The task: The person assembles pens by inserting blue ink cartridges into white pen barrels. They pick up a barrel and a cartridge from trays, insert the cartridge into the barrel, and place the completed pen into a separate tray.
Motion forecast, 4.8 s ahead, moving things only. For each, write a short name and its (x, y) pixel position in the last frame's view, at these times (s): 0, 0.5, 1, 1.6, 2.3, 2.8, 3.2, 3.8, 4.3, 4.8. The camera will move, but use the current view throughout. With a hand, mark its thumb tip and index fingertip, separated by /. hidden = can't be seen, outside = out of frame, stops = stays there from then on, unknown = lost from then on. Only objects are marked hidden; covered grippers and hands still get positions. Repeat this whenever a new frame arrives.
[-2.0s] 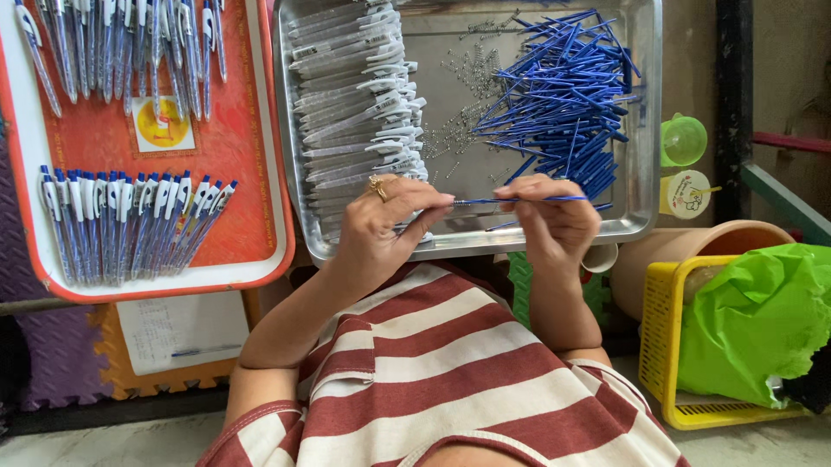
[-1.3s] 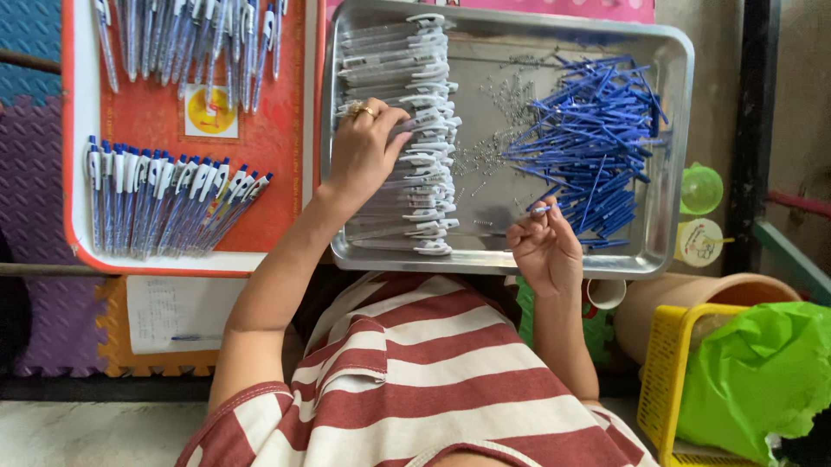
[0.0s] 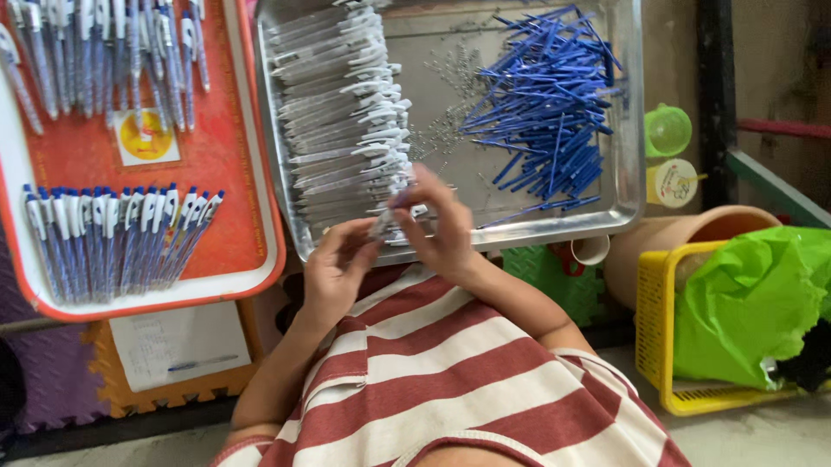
white and clear pen barrel: (386, 221) (352, 242) (371, 256) (340, 209) (389, 236) (395, 236) (399, 234) (401, 227) (406, 238) (408, 250)
blue pen plunger: hidden hidden hidden (493, 180) (435, 224) (460, 197) (436, 198) (434, 193) (430, 194) (437, 212)
left hand: (378, 246)/(374, 220) (363, 245)/(353, 213) (378, 257)/(372, 216) (347, 217)/(338, 176) (405, 244)/(394, 215) (408, 250)/(399, 221) (410, 246)/(403, 221) (410, 239)/(402, 213) (410, 277)/(436, 253) (414, 285)/(439, 259)
right hand: (396, 213)/(412, 169) (484, 176)/(477, 166) (506, 174)/(509, 175) (497, 184)/(498, 179) (437, 232)/(433, 214) (473, 199)/(467, 185) (427, 204)/(425, 195) (414, 204)/(411, 201) (436, 217)/(402, 175) (440, 230)/(402, 195)

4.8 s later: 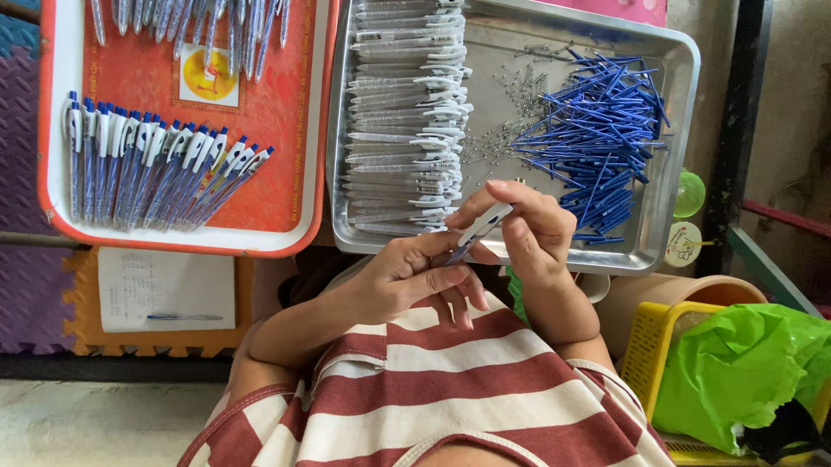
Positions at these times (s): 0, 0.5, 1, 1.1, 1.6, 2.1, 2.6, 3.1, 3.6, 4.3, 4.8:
white and clear pen barrel: (470, 237) (477, 222) (465, 236) (457, 239) (432, 247) (425, 277) (432, 266) (130, 17) outside outside outside
blue pen plunger: (509, 206) (507, 190) (501, 195) (499, 195) (494, 199) (491, 202) (488, 204) hidden hidden hidden hidden
left hand: (465, 273)/(492, 254) (469, 247)/(479, 244) (450, 241)/(462, 226) (452, 241)/(459, 234) (448, 236)/(454, 240) (432, 252)/(453, 230) (445, 243)/(458, 223) (196, 25)/(200, 13) outside (487, 89)/(518, 64) (489, 86)/(501, 92)
right hand: (514, 223)/(485, 181) (447, 232)/(430, 203) (511, 202)/(465, 253) (506, 199)/(466, 249) (453, 226)/(445, 188) (482, 230)/(452, 237) (448, 234)/(448, 205) (566, 232)/(591, 197) (556, 229)/(567, 197) (532, 233)/(515, 216) (540, 217)/(534, 207)

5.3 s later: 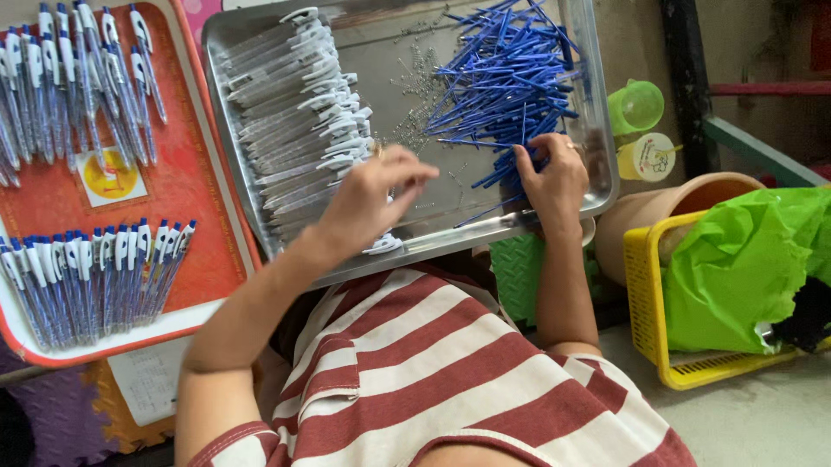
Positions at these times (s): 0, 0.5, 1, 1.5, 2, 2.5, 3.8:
small metal spring: hidden (388, 224) (375, 257) (372, 252) (374, 252) hidden hidden
blue ink cartridge: (525, 132) (505, 158) (479, 227) (474, 222) (475, 218) (402, 231) (442, 188)
left hand: (425, 187)/(435, 177) (390, 236)/(386, 225) (378, 262)/(367, 243) (378, 257)/(368, 240) (380, 256)/(371, 241) (393, 246)/(391, 230) (350, 229)/(358, 217)
right hand: (519, 148)/(534, 144) (522, 177)/(515, 165) (480, 226)/(489, 215) (471, 226)/(485, 216) (479, 221)/(491, 207) (418, 221)/(412, 212) (455, 190)/(457, 179)

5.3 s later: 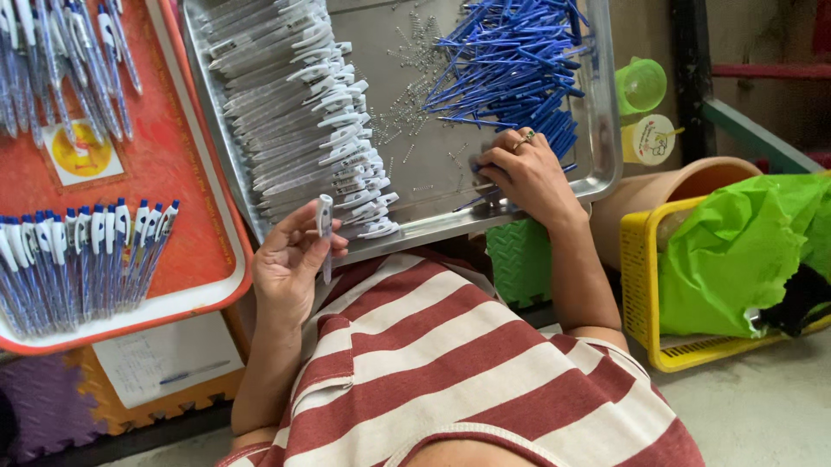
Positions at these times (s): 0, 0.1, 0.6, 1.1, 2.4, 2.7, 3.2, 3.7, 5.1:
white and clear pen barrel: (325, 236) (325, 234) (346, 227) (353, 225) (372, 225) (370, 225) (388, 210) (394, 204) (380, 225)
blue pen plunger: hidden hidden (478, 156) (411, 224) (385, 189) (391, 185) (401, 179) (408, 177) hidden
left hand: (326, 239)/(313, 202) (328, 236)/(319, 203) (348, 236)/(347, 202) (379, 232)/(368, 208) (377, 253)/(376, 215) (375, 253)/(372, 211) (385, 240)/(382, 209) (383, 242)/(382, 211) (373, 253)/(377, 228)
right hand: (482, 172)/(484, 165) (481, 168)/(486, 162) (478, 164)/(473, 155) (412, 232)/(412, 212) (397, 211)/(372, 164) (393, 227)/(367, 184) (367, 236)/(358, 155) (366, 227)/(360, 188) (411, 209)/(398, 189)

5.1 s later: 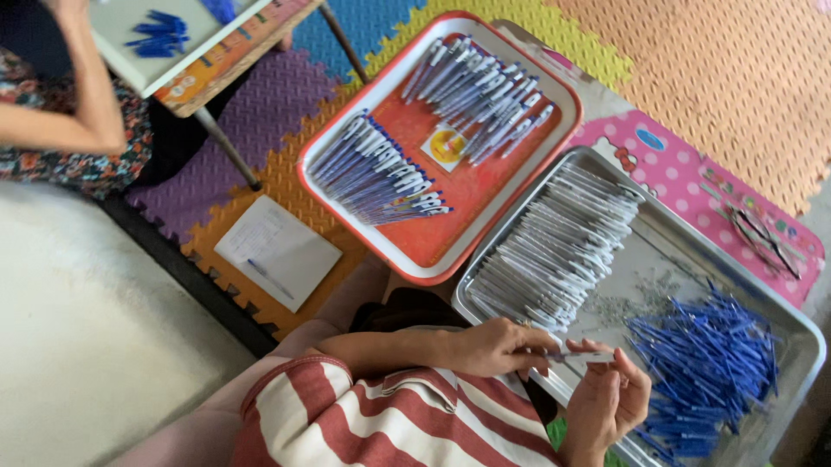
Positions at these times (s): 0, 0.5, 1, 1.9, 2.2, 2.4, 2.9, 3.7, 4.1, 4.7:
white and clear pen barrel: (574, 357) (570, 351) (573, 363) (568, 364) (556, 368) (556, 353) (553, 374) (557, 346) (546, 344) (530, 326)
left hand: (546, 365)/(561, 355) (547, 362)/(567, 346) (542, 368)/(556, 356) (537, 368)/(554, 356) (523, 361)/(550, 352) (524, 356)/(542, 342) (522, 369)/(539, 359) (526, 352)/(543, 332) (522, 344)/(534, 330) (512, 320)/(519, 313)
right hand: (613, 371)/(618, 353) (575, 353)/(641, 338) (624, 367)/(599, 349) (563, 366)/(573, 343) (594, 372)/(557, 367) (599, 365)/(584, 356) (596, 384)/(585, 381) (554, 347)/(589, 326) (584, 351)/(576, 339) (580, 356)/(605, 332)

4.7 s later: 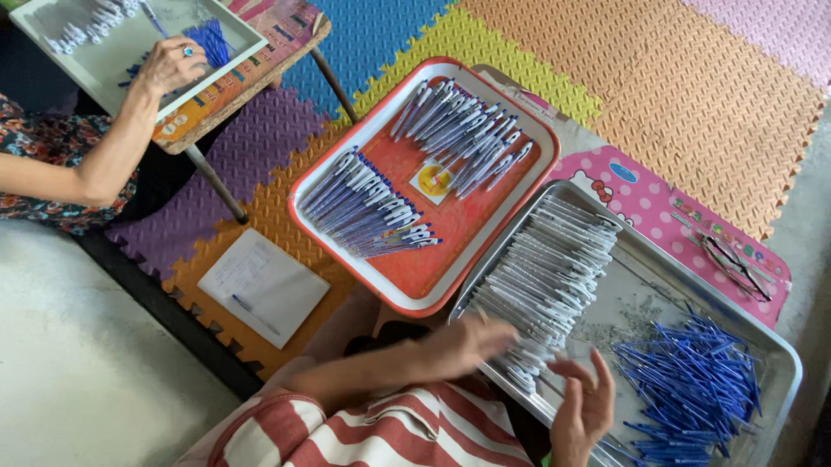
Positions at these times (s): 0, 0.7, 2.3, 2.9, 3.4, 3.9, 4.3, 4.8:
white and clear pen barrel: (522, 348) (454, 234) (560, 353) (567, 383) (423, 93) (437, 104) (451, 116) hidden
left hand: (505, 343)/(511, 336) (448, 222)/(468, 225) (521, 312)/(558, 306) (541, 381)/(557, 375) (425, 98)/(431, 87) (438, 100)/(448, 94) (579, 284)/(585, 289) (599, 321)/(604, 314)
right hand: (572, 377)/(595, 352) (606, 396)/(617, 383) (589, 398)/(596, 368) (580, 391)/(573, 391) (614, 413)/(609, 403) (617, 413)/(606, 405) (591, 401)/(582, 393) (621, 402)/(614, 396)

